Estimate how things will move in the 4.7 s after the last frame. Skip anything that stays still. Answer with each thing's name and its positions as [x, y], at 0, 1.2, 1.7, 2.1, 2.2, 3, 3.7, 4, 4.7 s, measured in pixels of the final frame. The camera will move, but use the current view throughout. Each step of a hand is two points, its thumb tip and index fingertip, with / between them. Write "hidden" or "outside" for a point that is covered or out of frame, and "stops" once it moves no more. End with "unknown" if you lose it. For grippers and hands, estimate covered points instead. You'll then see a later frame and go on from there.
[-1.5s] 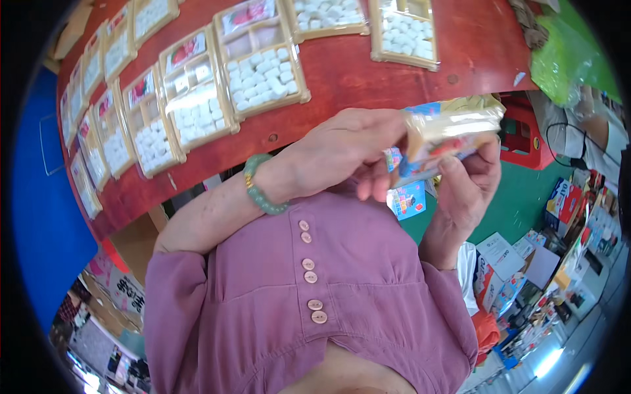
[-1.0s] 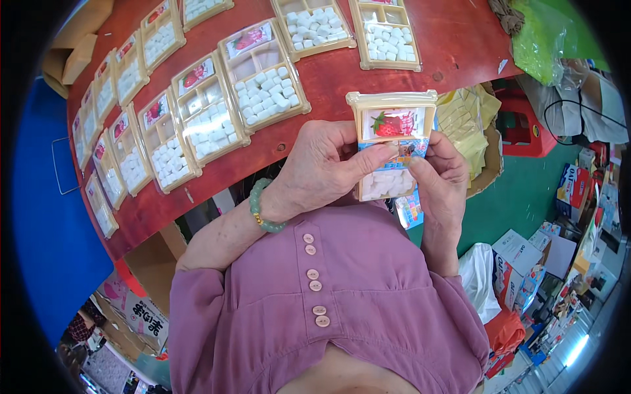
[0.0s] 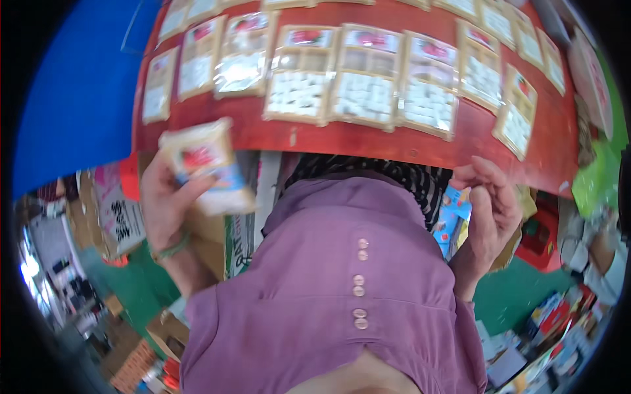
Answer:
tan candy tray with strawberry picture: [516, 111] [536, 134] [535, 159] stops
left hand: [207, 180]/[198, 146] [342, 165]/[337, 147] [359, 140]/[361, 130] [348, 148]/[351, 138] [347, 151]/[351, 140] [385, 156]/[380, 139] [377, 154]/[376, 140] [376, 154]/[375, 140] [381, 157]/[383, 137]
right hand: [472, 190]/[476, 160] [518, 152]/[534, 141] [520, 359]/[550, 324] unknown

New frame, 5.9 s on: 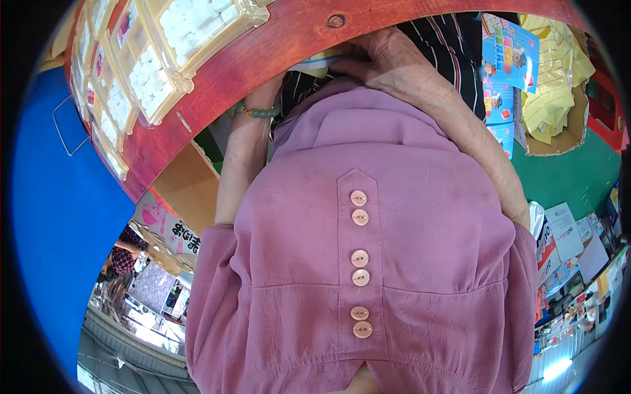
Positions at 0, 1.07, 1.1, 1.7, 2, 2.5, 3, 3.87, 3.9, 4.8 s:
blue printed label strip: hidden hidden hidden hidden hidden [368, 42] [372, 40] [382, 39] stops
yellow sticker backing sheet: [315, 65] [334, 70] [334, 72] [339, 70] [356, 66] [360, 59] [362, 54] [369, 46] stops
left hand: [293, 35]/[274, 18] [314, 55]/[312, 33] [309, 56]/[304, 34] [302, 43]/[285, 22] [332, 37]/[325, 15] [354, 53]/[350, 35] [363, 57]/[364, 35] [366, 56]/[372, 40] stops
right hand: [339, 67]/[332, 46] [359, 66]/[348, 46] [358, 67]/[347, 47] [369, 77]/[359, 51] [381, 65]/[378, 47] [383, 63]/[376, 48] [387, 61]/[377, 50] [394, 61]/[386, 54] stops

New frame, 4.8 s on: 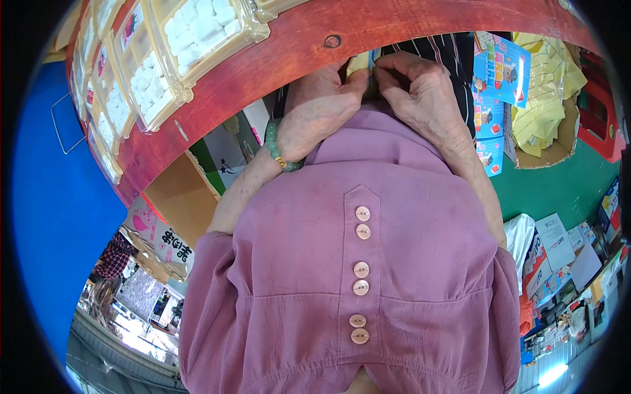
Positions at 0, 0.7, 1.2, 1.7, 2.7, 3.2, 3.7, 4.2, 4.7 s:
blue printed label strip: [375, 57] [421, 63] [451, 70] [555, 121] [539, 144] [528, 160] [516, 243] [504, 88] [575, 48]
yellow sticker backing sheet: [361, 65] [349, 76] [312, 81] [327, 76] hidden hidden hidden hidden hidden
left hand: [362, 71]/[366, 61] [326, 55]/[323, 48] [272, 60]/[259, 49] [312, 53]/[316, 41] [528, 195]/[539, 162] [503, 156]/[506, 136] [466, 217]/[485, 194] [405, 35]/[394, 15] outside
right hand: [387, 77]/[381, 66] [394, 66]/[385, 52] [510, 108]/[502, 105] [580, 172]/[576, 166] [557, 199]/[566, 200] [535, 207]/[548, 191] [556, 122]/[507, 65] [555, 129]/[554, 121] unknown

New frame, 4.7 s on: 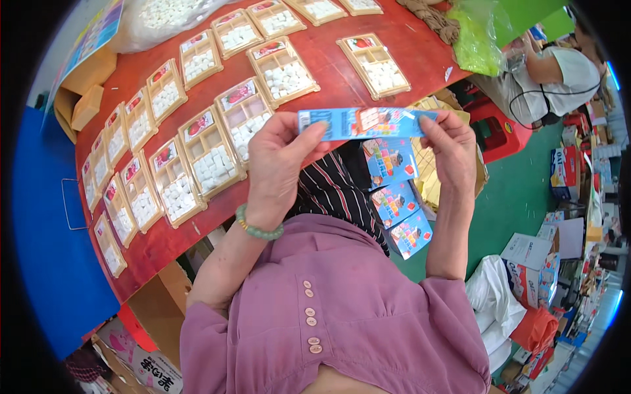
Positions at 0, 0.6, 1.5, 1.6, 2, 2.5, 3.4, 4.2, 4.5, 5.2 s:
blue printed label strip: [368, 123] [372, 55] [369, 56] [368, 57] [368, 54] [371, 53] [378, 54] [380, 56] [380, 55] [385, 55]
left hand: [318, 123]/[313, 121] [349, 55]/[338, 63] [349, 62]/[337, 66] [348, 64]/[335, 66] [354, 58]/[346, 70] [350, 55]/[343, 65] [361, 53]/[355, 65] [353, 58]/[355, 67] [355, 60]/[358, 68] [370, 44]/[357, 55]
right hand: [425, 122]/[423, 117] [401, 48]/[404, 50] [392, 49]/[397, 49] [390, 50]/[395, 50] [389, 50]/[396, 49] [388, 49]/[396, 43] [388, 61]/[408, 51] [387, 66]/[404, 73] stops

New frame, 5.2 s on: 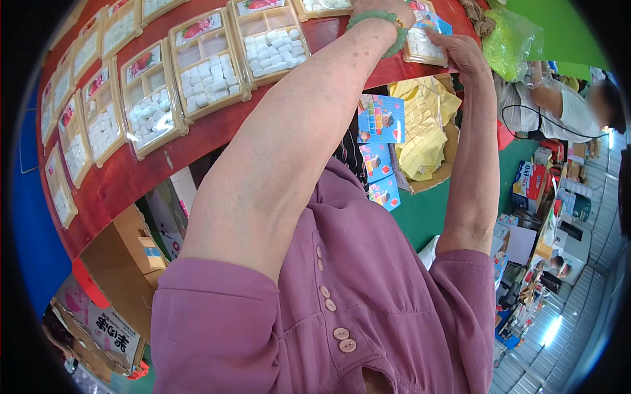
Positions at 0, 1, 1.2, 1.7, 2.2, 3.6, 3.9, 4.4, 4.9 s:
tan candy tray with strawberry picture: [425, 33] [433, 37] [432, 36] [422, 26] [432, 29] [462, 139] [453, 132] [445, 132] [436, 116]
blue printed label strip: [426, 22] [432, 24] [431, 26] [419, 21] [425, 27] [434, 136] [429, 132] [423, 133] [422, 121]
left hand: [419, 6]/[397, 10] [420, 28]/[407, 20] [424, 25]/[411, 15] [410, 24]/[395, 19] [418, 31]/[405, 23] [407, 142]/[423, 119] [409, 128]/[423, 113] [415, 128]/[427, 95] [417, 106]/[413, 76]
right hand: [426, 32]/[430, 44] [446, 36]/[438, 30] [445, 40]/[436, 32] [433, 29]/[469, 49] [440, 36]/[438, 26] [458, 129]/[450, 131] [454, 121]/[440, 126] [454, 121]/[434, 117] [446, 97]/[433, 102]

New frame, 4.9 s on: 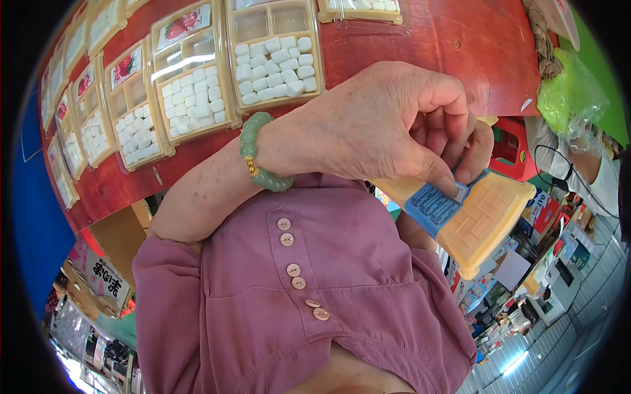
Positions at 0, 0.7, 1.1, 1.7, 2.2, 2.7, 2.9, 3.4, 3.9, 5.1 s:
tan candy tray with strawberry picture: [456, 209] [469, 166] [500, 84] [505, 45] [260, 198] [118, 254] [125, 250] hidden hidden hidden
blue printed label strip: [439, 202] [442, 154] [467, 90] [449, 48] [224, 214] [125, 251] [129, 250] hidden hidden hidden
yellow sticker backing sheet: hidden hidden hidden hidden hidden hidden hidden hidden [269, 129] [467, 137]
left hand: [441, 182]/[451, 143] [452, 134]/[449, 115] [467, 95]/[462, 29] [468, 108]/[424, 77] [256, 235]/[238, 213] [121, 261]/[117, 253] [124, 254]/[119, 255] [264, 129]/[257, 113] [253, 124]/[257, 115] [357, 118]/[356, 117]
right hand: [479, 180]/[463, 178] [483, 146]/[466, 134] [500, 110]/[484, 103] [512, 85]/[499, 61] [269, 218]/[255, 209] [255, 172]/[228, 140] [360, 53]/[356, 28] [383, 185]/[382, 173] [368, 182]/[370, 174] [475, 180]/[480, 172]

